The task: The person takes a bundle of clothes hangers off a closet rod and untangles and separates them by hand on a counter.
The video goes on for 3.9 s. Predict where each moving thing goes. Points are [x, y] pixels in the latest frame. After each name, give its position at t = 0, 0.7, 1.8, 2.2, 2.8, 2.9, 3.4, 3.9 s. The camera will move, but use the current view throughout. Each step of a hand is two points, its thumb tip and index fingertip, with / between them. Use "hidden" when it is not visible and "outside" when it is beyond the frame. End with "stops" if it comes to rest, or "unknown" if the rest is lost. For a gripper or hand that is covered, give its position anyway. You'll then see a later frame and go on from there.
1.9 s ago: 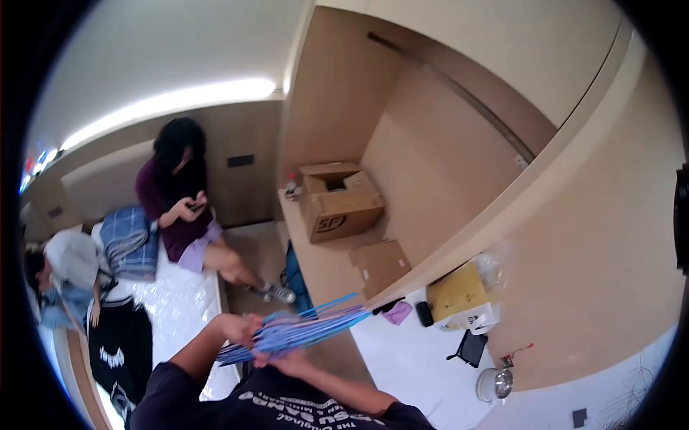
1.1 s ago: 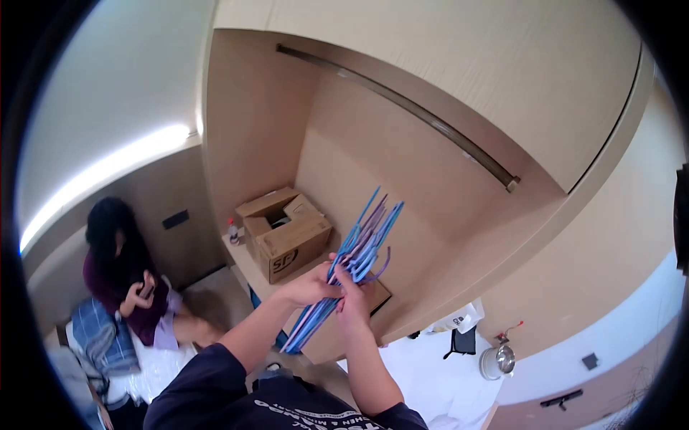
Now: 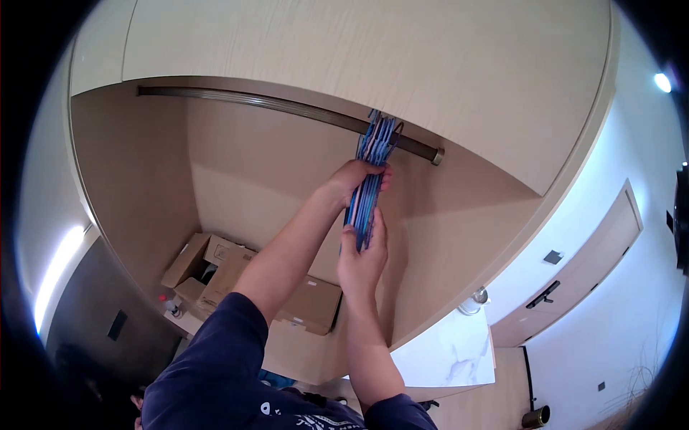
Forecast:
bundle of blue and purple hangers: [368, 185] [361, 208] [347, 233] hidden hidden hidden hidden [255, 397]
left hand: [383, 168]/[389, 169] [375, 190]/[382, 189] [357, 195]/[342, 163] [326, 204]/[315, 179] [278, 222]/[266, 203] [269, 225]/[257, 209] [239, 259]/[226, 246] [269, 402]/[259, 405]
right hand: [351, 229]/[374, 208] [346, 255]/[372, 237] [346, 408]/[340, 397] [431, 415]/[427, 407] [450, 382]/[444, 378] [453, 373]/[447, 370] [443, 353]/[438, 350] [444, 366]/[438, 363]

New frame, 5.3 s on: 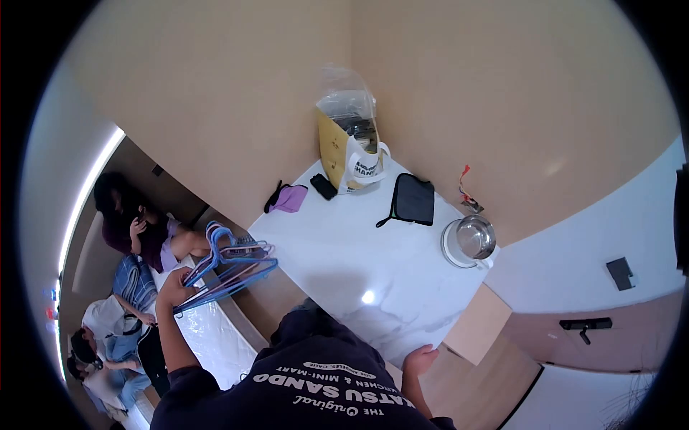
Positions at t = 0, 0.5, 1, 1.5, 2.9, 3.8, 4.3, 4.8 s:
bundle of blue and purple hangers: [226, 273] [233, 244] [282, 199] [279, 198] [267, 194] stops
thin dark purple hanger: hidden hidden hidden hidden [336, 229] [370, 272] [367, 280] [367, 280]
left hand: [196, 293]/[194, 280] [200, 267]/[200, 253] [263, 224]/[255, 209] [269, 223]/[266, 217] [345, 237]/[343, 235] [316, 245]/[314, 241] [268, 216]/[264, 212] [267, 217]/[264, 213]
right hand: [430, 345]/[432, 349] [430, 346]/[430, 351] [429, 346]/[431, 353] [425, 346]/[433, 355] [328, 278]/[353, 261] [402, 303]/[403, 302] [393, 299]/[411, 290] [386, 305]/[404, 299]

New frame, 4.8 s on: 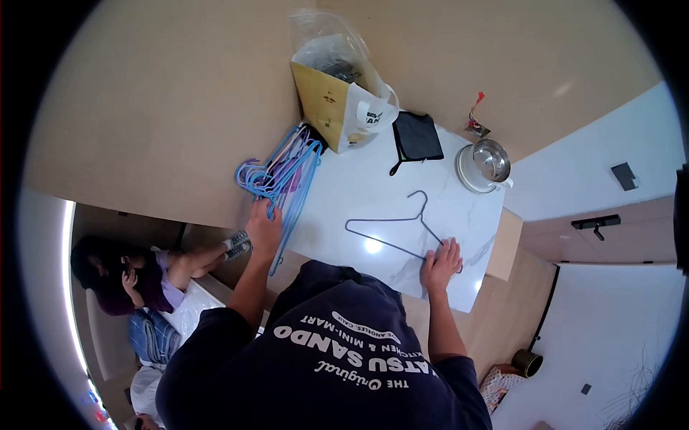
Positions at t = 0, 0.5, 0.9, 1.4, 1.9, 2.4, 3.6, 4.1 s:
turquoise hanger: [292, 197] [314, 197] [368, 189] [324, 172] [284, 175] [292, 173] [348, 180] [411, 211]
left hand: [275, 207]/[270, 205] [310, 204]/[312, 210] [366, 206]/[366, 216] [297, 190]/[302, 206] [243, 187]/[260, 203] [230, 188]/[249, 208] [343, 194]/[351, 204] [393, 203]/[397, 189]
right hand: [432, 253]/[446, 241] [381, 245]/[404, 221] [331, 267]/[347, 223] [316, 269]/[303, 231] [308, 230]/[290, 231] [299, 228]/[281, 235] [346, 247]/[351, 213] [429, 267]/[429, 263]

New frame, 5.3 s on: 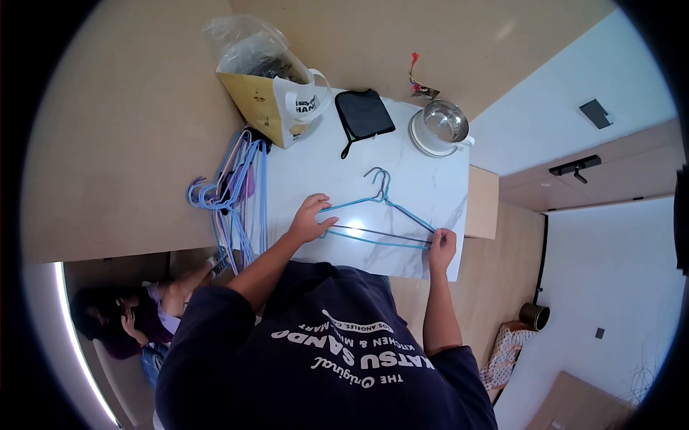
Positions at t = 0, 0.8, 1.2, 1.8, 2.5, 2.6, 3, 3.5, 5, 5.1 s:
light blue hanger: hidden hidden hidden [244, 212] [275, 215] [284, 212] [301, 166] [348, 170] [380, 213] [379, 214]
left hand: [334, 219]/[329, 207] [325, 206]/[322, 205] [307, 202]/[305, 196] [240, 221]/[234, 223] [266, 227]/[259, 228] [265, 225]/[265, 228] [281, 193]/[294, 192] [370, 207]/[373, 197] [340, 234]/[343, 201] [340, 233]/[343, 200]
right hand: [438, 231]/[439, 233] [431, 227]/[437, 227] [435, 233]/[448, 227] [366, 237]/[372, 226] [365, 246]/[370, 235] [360, 250]/[366, 235] [356, 264]/[353, 227] [410, 250]/[400, 250] [411, 246]/[425, 222] [411, 245]/[425, 221]

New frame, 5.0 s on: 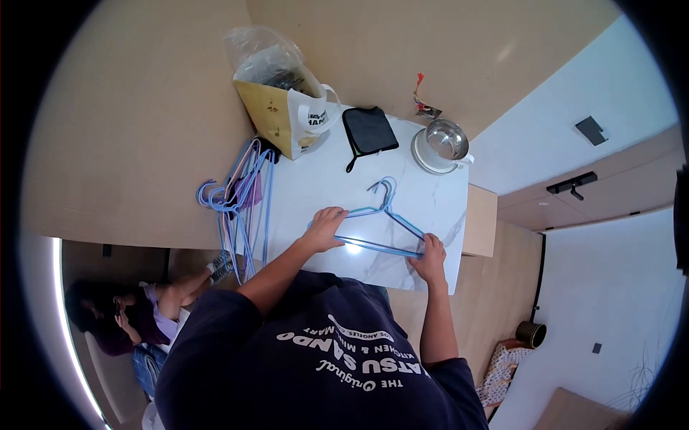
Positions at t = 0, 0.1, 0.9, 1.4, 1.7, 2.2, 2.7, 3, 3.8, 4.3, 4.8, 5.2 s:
light blue hanger: hidden hidden hidden hidden [251, 216] [269, 211] [339, 204] [359, 198] [331, 195] [369, 196] [381, 229] [380, 229]
left hand: [342, 244]/[346, 213] [342, 244]/[346, 212] [343, 245]/[344, 217] [266, 219]/[256, 219] [244, 228]/[238, 229] [269, 227]/[265, 225] [308, 208]/[313, 210] [355, 199]/[356, 197] [357, 191]/[358, 195] [362, 229]/[350, 201] [335, 245]/[338, 217] [339, 247]/[341, 215]
right hand: [410, 258]/[425, 236] [410, 258]/[425, 235] [408, 257]/[424, 233] [386, 254]/[404, 230] [364, 251]/[377, 226] [363, 250]/[376, 226] [356, 243]/[362, 220] [406, 257]/[398, 220] [386, 240]/[398, 218] [418, 241]/[429, 214] [423, 261]/[427, 236] [418, 260]/[425, 233]

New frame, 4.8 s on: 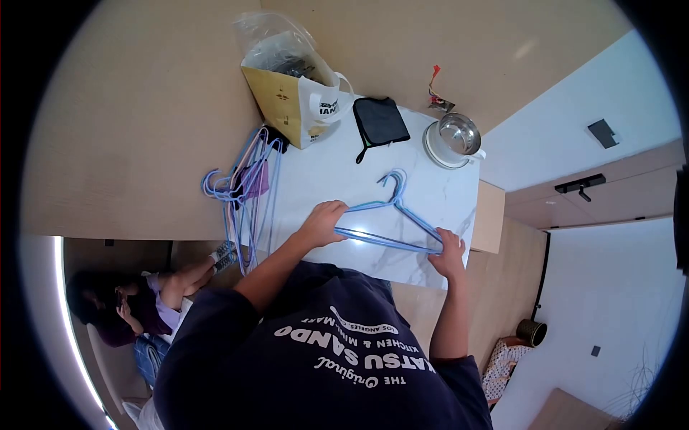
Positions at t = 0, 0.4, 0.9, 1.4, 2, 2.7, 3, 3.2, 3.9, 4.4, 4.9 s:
light blue hanger: hidden hidden hidden [256, 201] [284, 190] [349, 172] [368, 181] [369, 193] [392, 220] [389, 222] [386, 222]
left hand: [344, 238]/[348, 210] [347, 240]/[351, 208] [326, 214]/[315, 201] [250, 213]/[242, 213] [287, 205]/[286, 206] [384, 181]/[388, 177] [385, 177]/[387, 172] [391, 187]/[393, 176] [340, 241]/[349, 203] [346, 237]/[351, 208] [346, 236]/[345, 205]
right hand: [432, 256]/[437, 231] [427, 255]/[434, 228] [420, 249]/[438, 225] [402, 231]/[411, 214] [397, 239]/[407, 224] [402, 252]/[409, 220] [394, 242]/[420, 227] [416, 237]/[434, 224] [443, 252]/[448, 241] [436, 253]/[442, 238] [423, 254]/[441, 233]

